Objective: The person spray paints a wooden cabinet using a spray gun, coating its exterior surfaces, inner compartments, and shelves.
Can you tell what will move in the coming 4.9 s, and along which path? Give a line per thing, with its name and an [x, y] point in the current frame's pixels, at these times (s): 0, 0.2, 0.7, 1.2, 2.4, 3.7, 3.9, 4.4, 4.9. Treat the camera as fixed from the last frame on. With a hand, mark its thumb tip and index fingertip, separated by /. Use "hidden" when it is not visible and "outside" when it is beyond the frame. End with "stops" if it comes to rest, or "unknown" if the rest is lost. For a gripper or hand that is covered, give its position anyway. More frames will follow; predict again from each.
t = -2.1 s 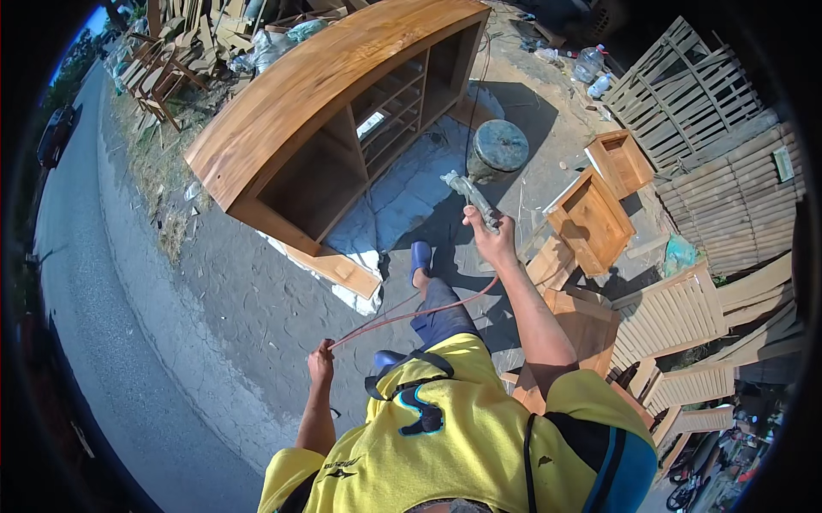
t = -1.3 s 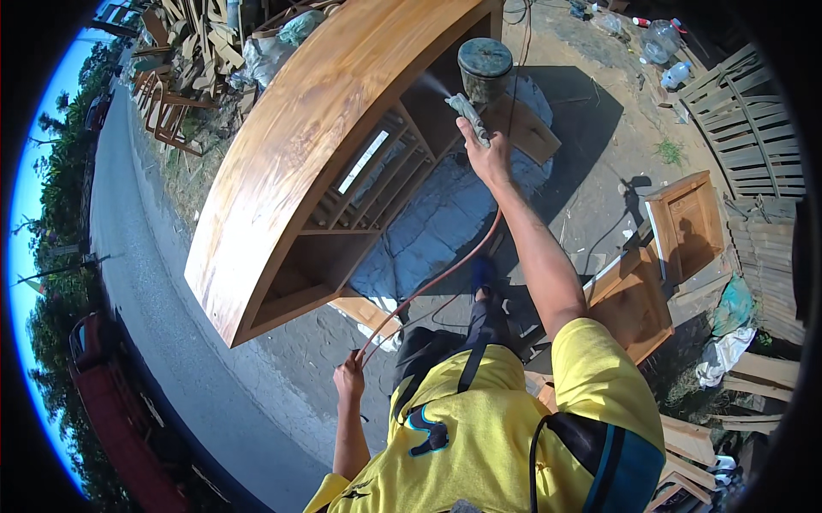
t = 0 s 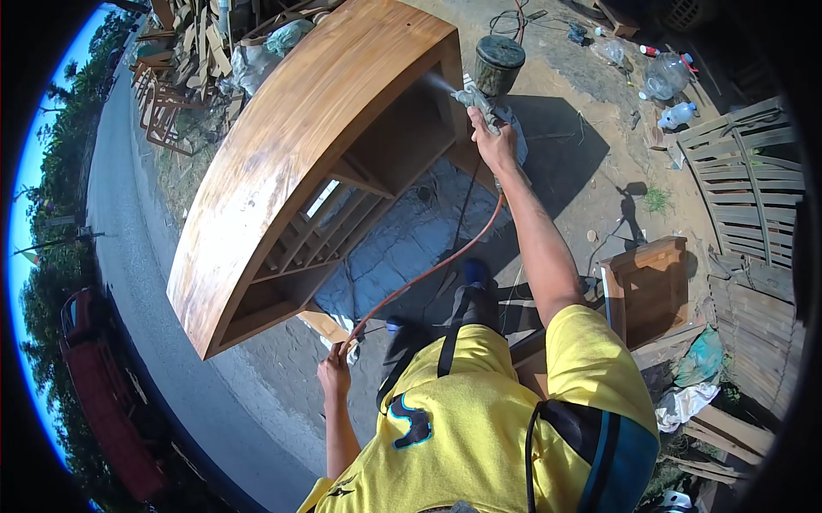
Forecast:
metal spray gun with paint cup: [487, 87] [515, 69] [434, 135] [326, 228] [511, 88] [500, 135] [506, 119] [503, 115] [494, 144]
red air hose: [429, 271] [439, 257] [417, 292] [391, 328] [465, 243] [452, 229] [458, 217] [461, 206] [446, 228]
left hand: [343, 347]/[344, 345] [355, 342]/[354, 338] [348, 350]/[345, 348] [337, 371]/[337, 371] [392, 304]/[390, 305] [397, 237]/[394, 236] [400, 232]/[398, 229] [399, 229]/[396, 227] [394, 236]/[392, 234]
right hand: [469, 109]/[475, 134] [495, 86]/[498, 113] [423, 170]/[437, 182] [333, 267]/[352, 257] [497, 107]/[502, 126] [491, 152]/[496, 155] [493, 139]/[498, 142] [487, 134]/[489, 133] [484, 157]/[487, 159]

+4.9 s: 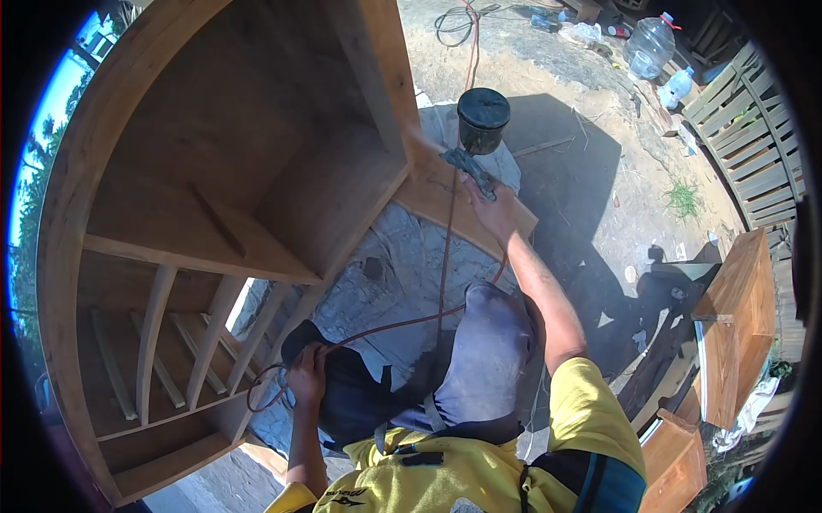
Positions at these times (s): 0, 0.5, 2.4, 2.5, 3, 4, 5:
metal spray gun with paint cup: [477, 149] [460, 177] outside outside [512, 27] [427, 186] [462, 162]
red air hose: [414, 322] [406, 328] [437, 313] [440, 283] [434, 275] [401, 337] [393, 337]
left hand: [323, 351]/[318, 347] [323, 354]/[317, 351] [335, 342]/[330, 334] [339, 339]/[333, 331] [321, 348]/[314, 344] [328, 394]/[313, 389] [355, 357]/[339, 352]
right hand: [462, 177]/[466, 182] [450, 199]/[459, 202] [409, 28]/[455, 67] outside/[463, 26] [486, 56]/[487, 83] [417, 210]/[429, 213] [457, 192]/[458, 193]

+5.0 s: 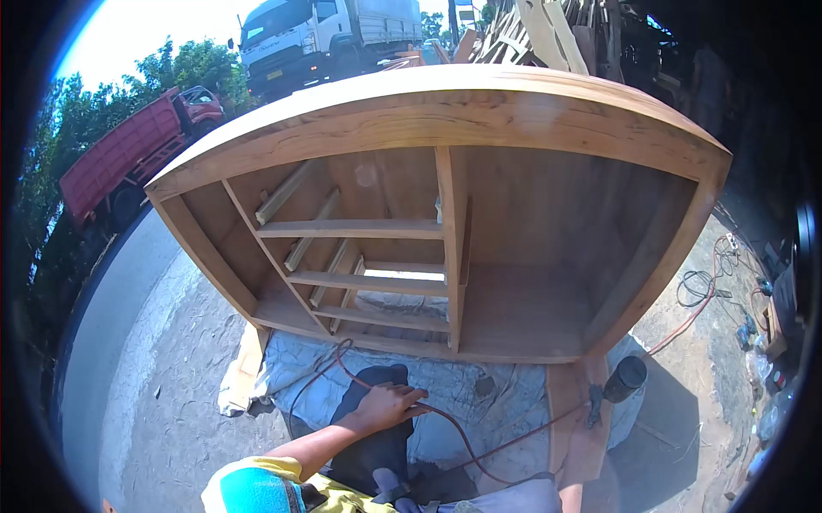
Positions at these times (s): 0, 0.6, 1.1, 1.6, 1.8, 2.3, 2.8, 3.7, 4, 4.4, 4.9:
metal spray gun with paint cup: [614, 390] [661, 341] [679, 269] [660, 287] [631, 332] [592, 367] [643, 303] [642, 294] [614, 328] [593, 348] [594, 385]
red air hose: [460, 431] [494, 436] [490, 445] [479, 437] [459, 436] [437, 437] [471, 434] [472, 425] [453, 424] [439, 428] [445, 434]
left hand: [426, 410]/[422, 395] [436, 395]/[433, 381] [431, 397]/[432, 386] [418, 389]/[418, 379] [413, 389]/[414, 379] [407, 390]/[407, 381] [419, 391]/[419, 380] [419, 391]/[419, 380] [414, 390]/[413, 380] [407, 390]/[405, 381] [407, 391]/[407, 382]
right hand: [591, 404]/[590, 405] [622, 356]/[620, 369] [631, 290]/[639, 319] [620, 299]/[627, 326] [596, 337]/[598, 360] [565, 369]/[563, 389] [605, 318]/[607, 342] [608, 306]/[611, 328] [582, 337]/[586, 358] [565, 356]/[566, 374] [564, 386]/[577, 393]

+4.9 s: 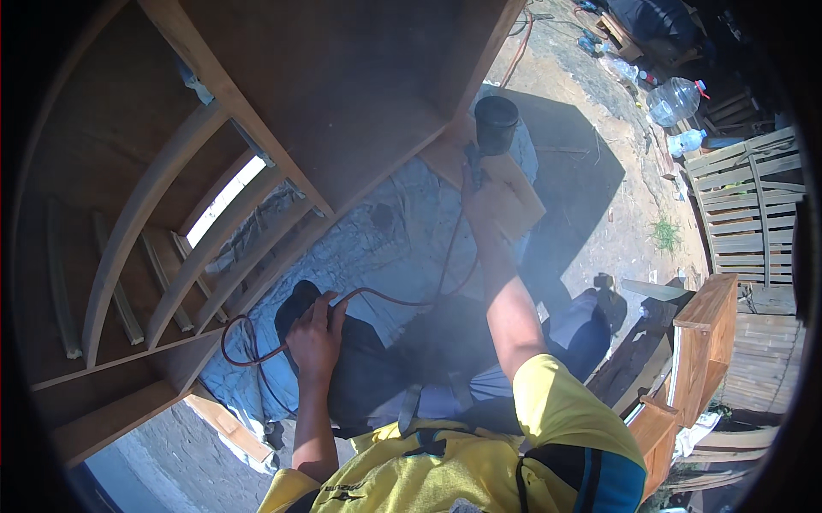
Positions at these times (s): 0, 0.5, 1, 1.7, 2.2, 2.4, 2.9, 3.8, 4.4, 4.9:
metal spray gun with paint cup: [488, 146] [462, 155] [500, 151] [684, 25] [710, 20] hidden hidden [587, 19] [507, 89] [521, 71]
red air hose: [416, 304] [407, 294] [431, 294] [496, 264] [585, 326] [603, 305] [584, 333] [659, 225] [619, 216] [630, 212]
left hand: [343, 306]/[333, 300] [339, 326]/[330, 321] [357, 308]/[347, 301] [360, 363]/[343, 353] [425, 473]/[396, 463] [448, 480]/[415, 478] [420, 479]/[393, 479] [698, 321]/[682, 352] [666, 280]/[657, 301] [664, 281]/[656, 303]
right hand: [461, 166]/[475, 163] [443, 173]/[451, 179] [484, 169]/[486, 170] [678, 36]/[654, 51] [724, 40]/[716, 83] unknown

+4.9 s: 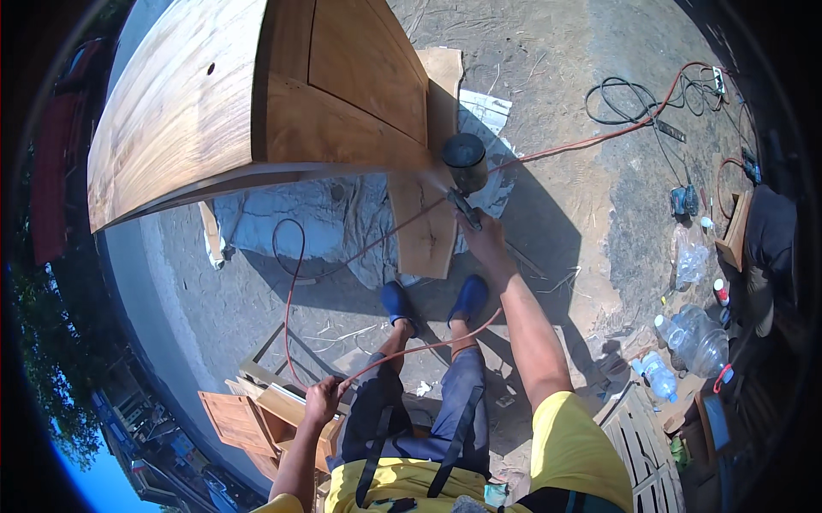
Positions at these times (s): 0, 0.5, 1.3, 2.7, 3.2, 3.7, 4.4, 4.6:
metal spray gun with paint cup: [464, 183] [512, 237] [223, 350] [100, 253] [102, 272] [122, 265] [193, 232] [208, 228]
red air hose: [426, 346] [440, 360] [315, 372] [159, 307] [150, 314] [164, 315] [189, 284] [194, 269]
left hand: [349, 383]/[342, 383] [341, 386]/[336, 383] [259, 373]/[263, 370] [159, 343]/[163, 344] [143, 327]/[147, 327] [155, 334]/[158, 334] [169, 295]/[169, 295] [170, 278]/[170, 277]
right hand: [459, 215]/[470, 220] [453, 345]/[480, 311] [251, 397]/[285, 361] [108, 272]/[111, 265] [112, 287]/[119, 279] [124, 279]/[134, 276] [189, 244]/[198, 245] [203, 235]/[211, 237]

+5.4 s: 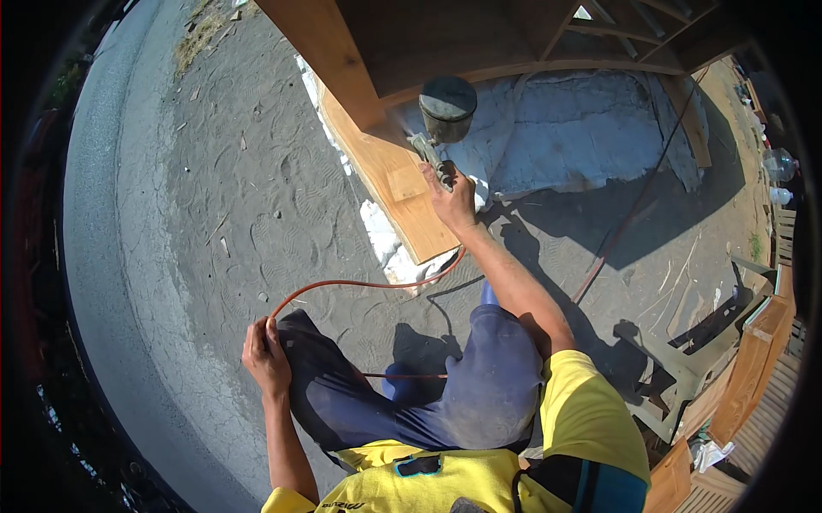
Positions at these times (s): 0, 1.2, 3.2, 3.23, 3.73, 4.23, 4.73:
metal spray gun with paint cup: [441, 133] [507, 106] [434, 127] [434, 125] [455, 32] [422, 113] hidden
red air hose: [372, 285] [420, 276] [396, 280] [397, 279] [387, 252] [405, 308] [444, 235]
left hand: [272, 321]/[269, 322] [310, 300]/[306, 297] [295, 302]/[291, 302] [296, 302]/[292, 302] [299, 306]/[294, 305] [307, 303]/[301, 302] [318, 282]/[313, 279]
right hand: [422, 166]/[435, 177] [482, 136]/[493, 153] [422, 158]/[431, 165] [423, 158]/[432, 166] [416, 120]/[430, 109] [412, 164]/[440, 164] unknown

